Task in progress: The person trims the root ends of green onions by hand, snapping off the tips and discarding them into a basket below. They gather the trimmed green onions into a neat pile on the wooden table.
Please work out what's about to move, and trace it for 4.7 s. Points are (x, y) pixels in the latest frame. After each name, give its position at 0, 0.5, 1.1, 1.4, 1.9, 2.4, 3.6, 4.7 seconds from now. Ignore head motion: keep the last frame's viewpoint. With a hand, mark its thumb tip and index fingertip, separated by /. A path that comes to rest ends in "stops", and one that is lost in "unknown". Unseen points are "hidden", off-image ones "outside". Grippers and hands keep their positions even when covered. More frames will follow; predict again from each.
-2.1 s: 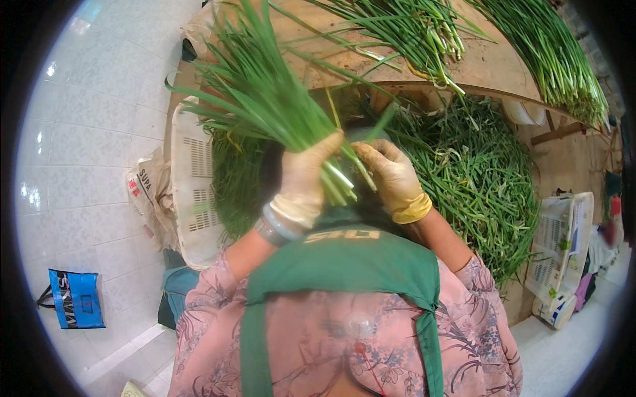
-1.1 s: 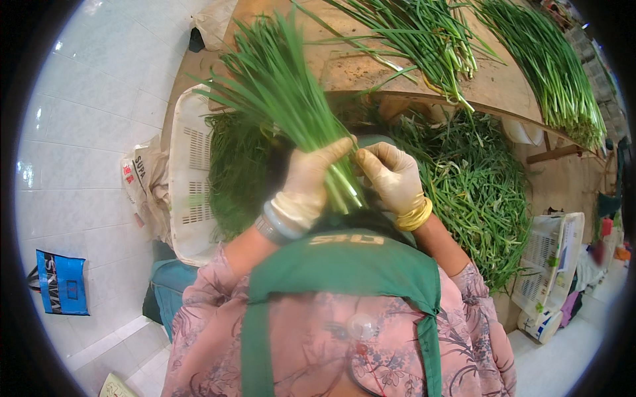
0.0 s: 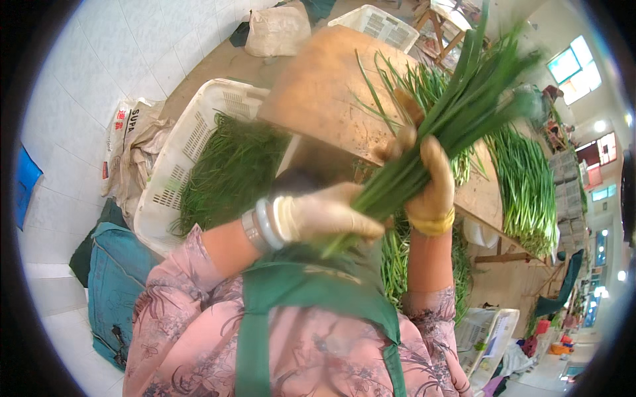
thick bunch of trimmed green onions: (432, 144) (354, 24) (233, 46) (265, 68) (494, 157) (565, 209) hidden hidden
heap of untrimmed green onions: (427, 99) (427, 99) (427, 99) (427, 99) (427, 99) (427, 99) (450, 128) (401, 113)
few loose green onion stalks: hidden (354, 149) (354, 149) (361, 110) hidden hidden hidden hidden
left hand: (383, 234)/(392, 218) (341, 106)/(353, 80) (244, 54)/(260, 57) (268, 91)/(278, 89) (443, 194)/(454, 182) (472, 218)/(487, 204) (425, 121)/(440, 115) (351, 123)/(353, 117)
right hand: (431, 145)/(404, 114) (321, 32)/(320, 23) (409, 85)/(400, 88) (358, 128)/(359, 126) (469, 186)/(483, 157) (567, 185)/(563, 185) (480, 180)/(486, 158) (406, 126)/(427, 116)

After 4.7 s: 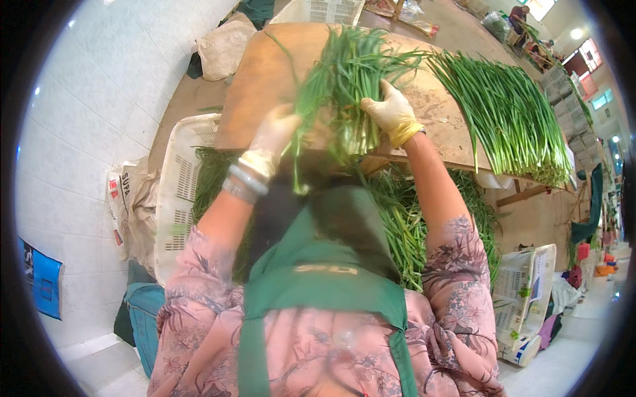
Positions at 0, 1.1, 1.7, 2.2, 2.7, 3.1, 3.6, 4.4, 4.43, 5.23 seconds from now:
small bunch of green onions: hidden hidden (356, 168) (342, 197) (354, 184) (343, 163) (323, 151) (363, 146) (364, 147) (296, 140)
single green onion: hidden hidden (400, 113) (400, 113) (400, 113) (400, 113) (400, 113) (376, 143) (378, 145) hidden
left hand: (303, 119)/(306, 111) (315, 132)/(304, 110) (384, 209)/(387, 206) (386, 219)/(387, 211) (362, 194)/(374, 190) (368, 201)/(374, 190) (326, 163)/(344, 161) (374, 171)/(379, 172) (374, 173)/(379, 175) (290, 142)/(310, 133)
right hand: (362, 98)/(383, 79) (431, 95)/(416, 105) (395, 235)/(396, 227) (401, 218)/(389, 214) (440, 261)/(441, 257) (376, 228)/(375, 219) (427, 226)/(432, 228) (381, 194)/(379, 190) (382, 194)/(377, 192) (432, 138)/(439, 137)

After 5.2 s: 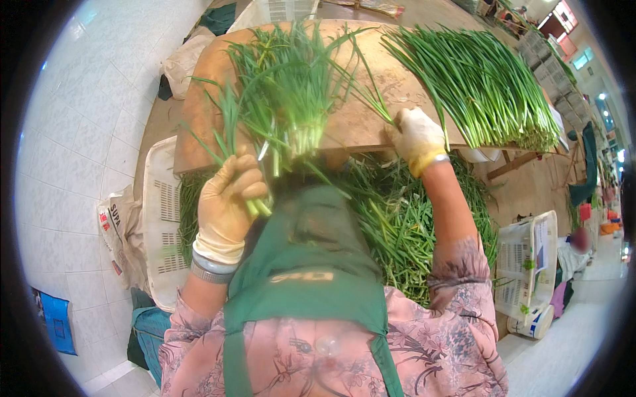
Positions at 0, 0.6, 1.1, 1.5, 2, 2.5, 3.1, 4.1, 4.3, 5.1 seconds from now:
small bunch of green onions: (234, 154) (206, 157) (198, 165) (311, 168) (343, 182) (126, 164) (185, 181) (207, 195) (213, 191) (164, 192)
single green onion: hidden hidden (343, 102) (346, 182) (362, 180) hidden hidden hidden hidden hidden
single green onion: hidden hidden hidden hidden hidden hidden (329, 61) (355, 105) (355, 151) hidden
left hand: (227, 157)/(247, 143) (210, 167)/(218, 162) (212, 176)/(228, 162) (334, 192)/(352, 192) (369, 206)/(373, 205) (117, 153)/(136, 136) (199, 179)/(213, 171) (226, 193)/(241, 185) (231, 195)/(246, 186) (178, 182)/(195, 184)
right hand: (393, 122)/(402, 120) (377, 187)/(384, 188) (369, 126)/(362, 140) (361, 237)/(353, 236) (359, 233)/(359, 233) (403, 246)/(410, 244) (328, 80)/(338, 76) (365, 158)/(353, 164) (365, 182)/(362, 180) (276, 164)/(301, 166)

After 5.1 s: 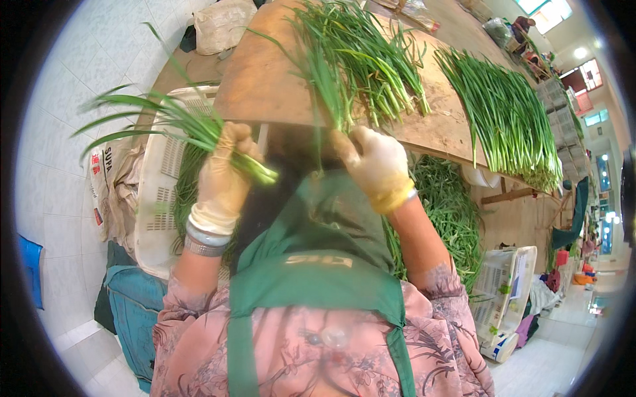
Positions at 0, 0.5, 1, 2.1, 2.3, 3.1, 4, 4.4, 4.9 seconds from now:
small bunch of green onions: (204, 134) (255, 138) (421, 148) (301, 131) (298, 133) (299, 143) (263, 147) (236, 147) (250, 145)
green onion with yellow leaf: (333, 99) (427, 86) (510, 129) (321, 136) (324, 157) (321, 167) hidden hidden hidden
left hand: (226, 127)/(243, 134) (279, 145)/(292, 154) (430, 216)/(427, 161) (327, 157)/(333, 157) (324, 149)/(332, 149) (332, 168)/(335, 165) (278, 146)/(291, 148) (254, 147)/(278, 135) (271, 145)/(293, 137)
right hand: (337, 138)/(355, 147) (458, 145)/(441, 143) (513, 175)/(499, 161) (338, 174)/(333, 165) (377, 178)/(369, 172) (368, 178)/(362, 180) (397, 202)/(400, 194) (361, 169)/(371, 173) (346, 114)/(357, 110)

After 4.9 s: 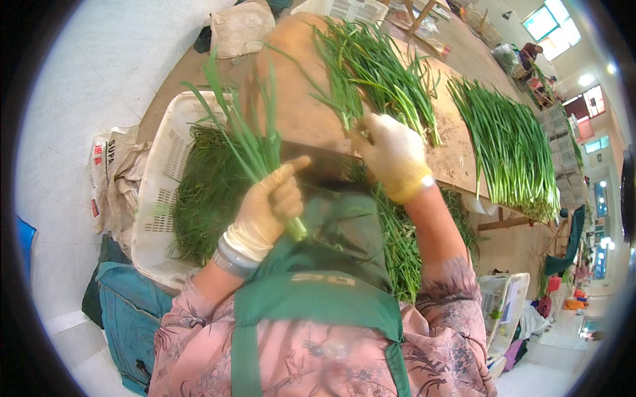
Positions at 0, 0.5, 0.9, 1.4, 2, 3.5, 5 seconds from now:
small bunch of green onions: (263, 164) (306, 166) (321, 173) (317, 166) (321, 174) (284, 165) (316, 161)
single green onion: (343, 104) (339, 162) (348, 181) (344, 172) (345, 179) (314, 171) hidden
left hand: (285, 166)/(306, 160) (328, 180)/(332, 187) (344, 191)/(341, 199) (344, 193)/(341, 198) (348, 194)/(344, 201) (314, 176)/(322, 173) (317, 162)/(340, 161)
right hand: (359, 141)/(369, 137) (356, 205)/(360, 203) (369, 208)/(365, 210) (355, 217)/(366, 207) (371, 211)/(362, 218) (350, 120)/(374, 120) (404, 245)/(404, 237)

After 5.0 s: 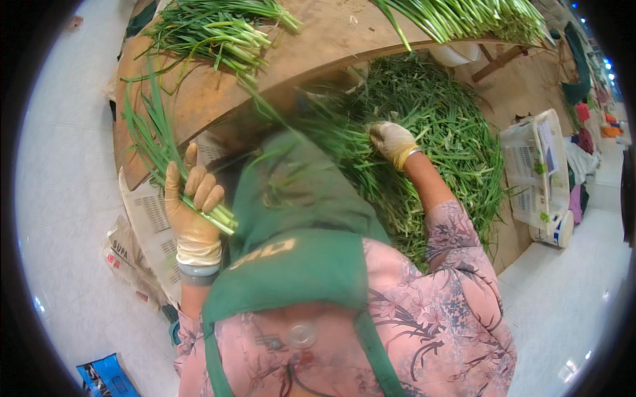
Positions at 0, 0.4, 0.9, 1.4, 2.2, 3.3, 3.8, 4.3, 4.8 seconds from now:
small bunch of green onions: (171, 169) (175, 162) (163, 168) (143, 181) (184, 185) (208, 166) (210, 160) (165, 176) (132, 183)
handful of leaf scraps: (348, 134) (378, 144) hidden hidden hidden hidden hidden hidden hidden
single green onion: hidden hidden hidden (247, 20) (224, 139) (242, 163) (232, 149) hidden hidden
left hand: (175, 167)/(194, 145) (179, 161)/(195, 140) (176, 163)/(188, 146) (162, 175)/(172, 160) (215, 181)/(223, 169) (236, 172)/(242, 158) (246, 168)/(250, 151) (182, 176)/(193, 157) (138, 172)/(142, 148)
right hand: (380, 147)/(376, 138) (410, 154)/(408, 151) (448, 128)/(457, 101) (277, 21)/(293, 23) (260, 183)/(269, 180) (343, 155)/(340, 148) (273, 169)/(274, 170) (287, 59)/(287, 43) (272, 5)/(289, 3)

